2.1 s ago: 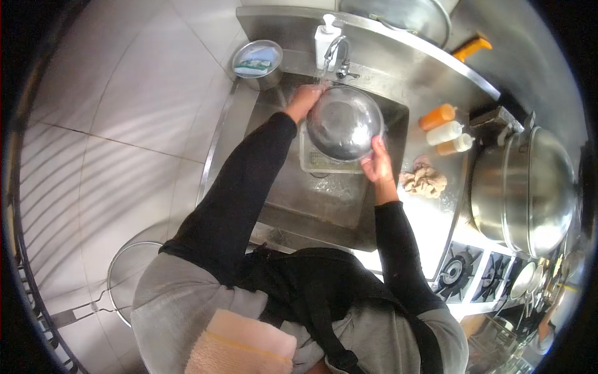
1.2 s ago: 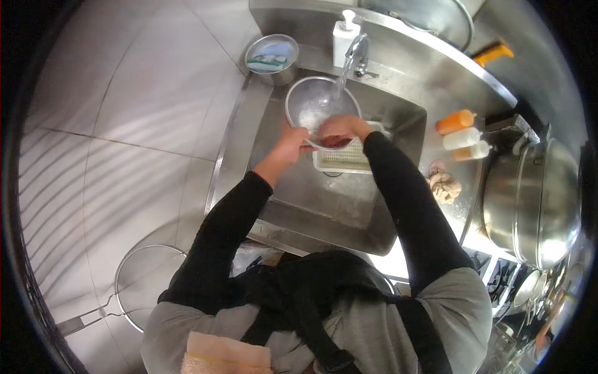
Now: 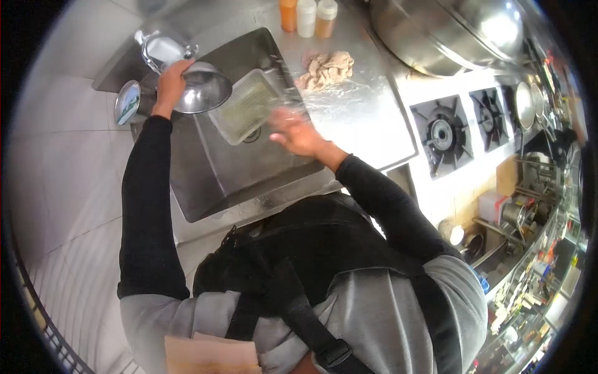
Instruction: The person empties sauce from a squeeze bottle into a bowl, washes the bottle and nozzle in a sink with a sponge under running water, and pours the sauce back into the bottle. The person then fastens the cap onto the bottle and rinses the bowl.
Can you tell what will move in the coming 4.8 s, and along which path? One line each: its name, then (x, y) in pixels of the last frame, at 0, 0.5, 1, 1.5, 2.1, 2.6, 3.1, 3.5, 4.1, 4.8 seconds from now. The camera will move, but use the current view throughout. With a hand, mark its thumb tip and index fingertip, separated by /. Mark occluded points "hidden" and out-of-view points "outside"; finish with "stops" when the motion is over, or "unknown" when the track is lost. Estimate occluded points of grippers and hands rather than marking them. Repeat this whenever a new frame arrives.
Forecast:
steel mixing bowl: (200, 89) (183, 117) (190, 100) (127, 131) (274, 103) (329, 109) (336, 116) stops
crumpled beige rag: (326, 70) (345, 67) (368, 123) (384, 134) stops
orange squeeze bottle: (289, 15) (289, 15) (289, 15) (289, 15) (289, 15) (289, 15) (286, 6) (339, 30) (410, 99) (402, 93)
translucent nozzle cap: outside outside outside outside outside outside outside (346, 0) (427, 93) hidden
brown sauce squeeze bottle: (325, 19) (325, 19) (325, 19) (325, 19) (328, 9) (334, 9) stops
white squeeze bottle: (306, 18) (306, 18) (306, 18) (306, 18) (306, 18) (309, 10) (317, 6) stops
left hand: (180, 75)/(189, 59) (179, 143)/(178, 135) (178, 88)/(180, 82) (108, 150)/(96, 140) (247, 124)/(248, 124) (303, 122)/(302, 120) (278, 129)/(281, 130) (333, 6)/outside (441, 115)/(440, 100) (417, 99)/(410, 78)
right hand: (273, 142)/(273, 121) (351, 74)/(350, 62) (377, 142)/(379, 119) (334, 43)/(346, 22) (321, 14)/(335, 2) (299, 18)/(319, 9) (273, 8)/(292, 6) (339, 39)/(331, 19) (404, 127)/(411, 94) (394, 114)/(389, 98)

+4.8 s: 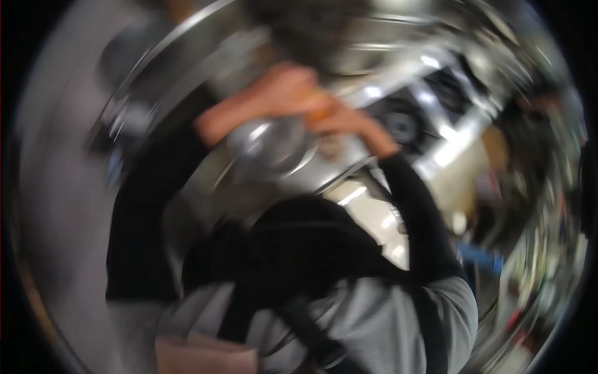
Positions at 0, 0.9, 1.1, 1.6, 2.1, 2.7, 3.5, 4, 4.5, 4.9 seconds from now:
orange squeeze bottle: (317, 107) (301, 123) (300, 123) (300, 125) (298, 129) (302, 121) (283, 119) (190, 131) (141, 162) (154, 158)
translucent nozzle cap: hidden (282, 121) (284, 125) (275, 126) (232, 137) (249, 160) (148, 150) (142, 146) (124, 196) (141, 208)
left hand: (318, 108)/(309, 91) (281, 138)/(285, 117) (285, 138)/(293, 116) (280, 141)/(275, 120) (238, 145)/(231, 130) (248, 159)/(251, 159) (141, 143)/(145, 143) (134, 145)/(139, 137) (127, 193)/(113, 192) (137, 207)/(136, 213)
right hand: (311, 129)/(306, 116) (304, 142)/(291, 119) (304, 144)/(293, 124) (304, 145)/(291, 124) (308, 144)/(289, 124) (317, 133)/(296, 107) (281, 131)/(273, 113) (175, 136)/(180, 111) (140, 164)/(135, 149) (152, 163)/(150, 152)

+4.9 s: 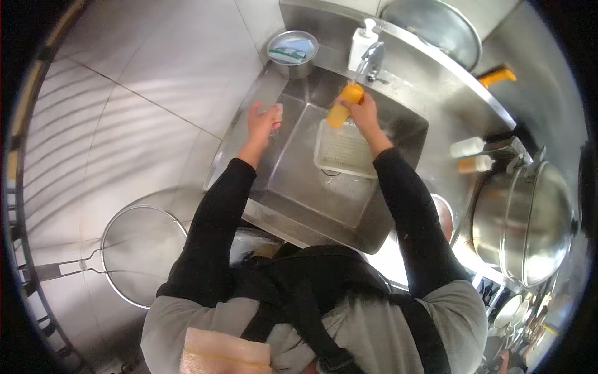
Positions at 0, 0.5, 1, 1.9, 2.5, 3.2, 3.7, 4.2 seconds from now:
orange squeeze bottle: (345, 106) (353, 102) (369, 136) (336, 87) (359, 148) stops
translucent nozzle cap: (278, 113) (280, 113) (354, 86) (298, 105) (287, 107) (306, 92) hidden hidden
green and blue sponge: (289, 52) (289, 52) (289, 52) (289, 52) (289, 52) (327, 59) (366, 91) (325, 90)
left hand: (278, 109)/(264, 104) (279, 107)/(271, 105) (351, 76)/(355, 75) (296, 100)/(296, 102) (280, 103)/(286, 100) (299, 84)/(311, 86) (361, 74)/(369, 81) (307, 76)/(320, 78)
right hand: (339, 107)/(347, 97) (364, 96)/(359, 98) (384, 126)/(372, 122) (333, 80)/(343, 74) (307, 58)/(312, 60) (328, 55)/(334, 54) (363, 98)/(363, 88) (334, 94)/(329, 87)

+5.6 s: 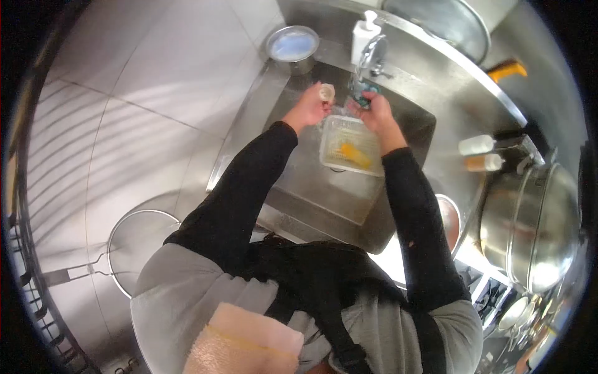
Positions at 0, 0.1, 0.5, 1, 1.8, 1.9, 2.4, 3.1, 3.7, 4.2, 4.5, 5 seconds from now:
translucent nozzle cap: (326, 93) (328, 92) (333, 87) (366, 90) hidden hidden hidden hidden hidden hidden hidden hidden
green and blue sponge: (363, 93) (345, 90) (366, 84) (383, 94) (369, 89) (368, 87) (358, 82) (364, 79) (366, 79) (365, 83) (362, 79) (356, 81)
left hand: (321, 82)/(333, 89) (324, 80)/(336, 86) (345, 86)/(341, 83) (371, 98)/(372, 81) (355, 73)/(360, 80) (357, 73)/(361, 80) (349, 68)/(353, 81) (348, 71)/(352, 74) (352, 74)/(357, 74) (350, 77)/(357, 78) (349, 76)/(354, 77) (348, 69)/(357, 75)
right hand: (361, 92)/(357, 88) (345, 88)/(342, 85) (372, 73)/(368, 76) (382, 95)/(382, 89) (365, 91)/(368, 82) (365, 90)/(369, 79) (356, 83)/(358, 76) (358, 82)/(359, 77) (360, 82)/(363, 79) (359, 78)/(359, 76) (355, 80)/(358, 76) (354, 87)/(364, 78)

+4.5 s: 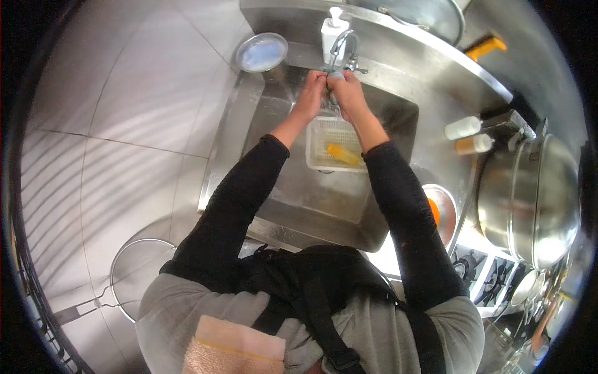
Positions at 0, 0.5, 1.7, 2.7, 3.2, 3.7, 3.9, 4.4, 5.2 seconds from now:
translucent nozzle cap: hidden hidden (305, 84) hidden hidden (339, 73) (325, 77) (292, 87) (325, 76)
green and blue sponge: (335, 79) (329, 82) (343, 78) (333, 86) (333, 96) (381, 101) (347, 77) (341, 95) (347, 126)
left hand: (321, 77)/(327, 78) (320, 70)/(330, 75) (302, 79)/(309, 80) (324, 63)/(337, 72) (322, 71)/(329, 79) (329, 63)/(346, 69) (332, 69)/(344, 73) (304, 85)/(297, 79) (312, 72)/(326, 68)
right hand: (328, 81)/(332, 76) (328, 88)/(337, 78) (345, 64)/(338, 69) (330, 96)/(329, 81) (334, 96)/(330, 93) (389, 100)/(378, 97) (347, 89)/(347, 77) (336, 95)/(337, 94) (362, 118)/(349, 115)

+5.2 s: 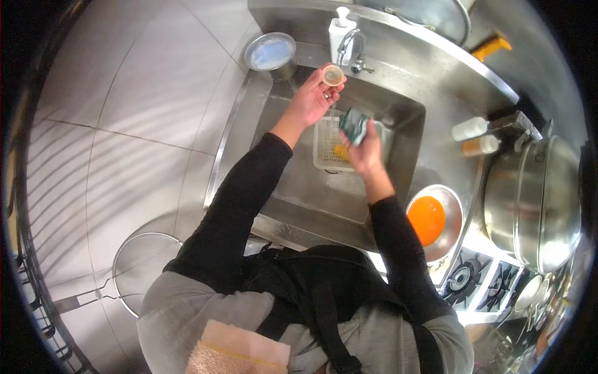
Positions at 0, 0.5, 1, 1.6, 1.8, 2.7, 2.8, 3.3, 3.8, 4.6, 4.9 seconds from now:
translucent nozzle cap: (332, 75) (304, 70) (347, 76) (340, 80) (340, 82) (339, 95) (340, 95) (354, 91) (344, 80) (352, 70) (354, 67)
green and blue sponge: (353, 125) (328, 66) (376, 83) (338, 141) (325, 170) (337, 188) (337, 190) (336, 190) (336, 189) (327, 68) (359, 102)
left hand: (319, 70)/(333, 67) (294, 63)/(309, 59) (339, 65)/(354, 66) (349, 87)/(339, 55) (363, 75)/(358, 66) (341, 91)/(339, 81) (332, 85)/(338, 83) (333, 77)/(361, 81) (325, 71)/(351, 77) (318, 66)/(327, 67) (359, 70)/(356, 56)
right hand: (368, 117)/(356, 114) (327, 53)/(333, 54) (367, 88)/(376, 82) (342, 134)/(340, 137) (324, 162)/(323, 163) (336, 181)/(336, 180) (336, 182)/(336, 181) (335, 183)/(335, 182) (335, 182)/(336, 181) (328, 71)/(333, 66) (361, 96)/(363, 104)

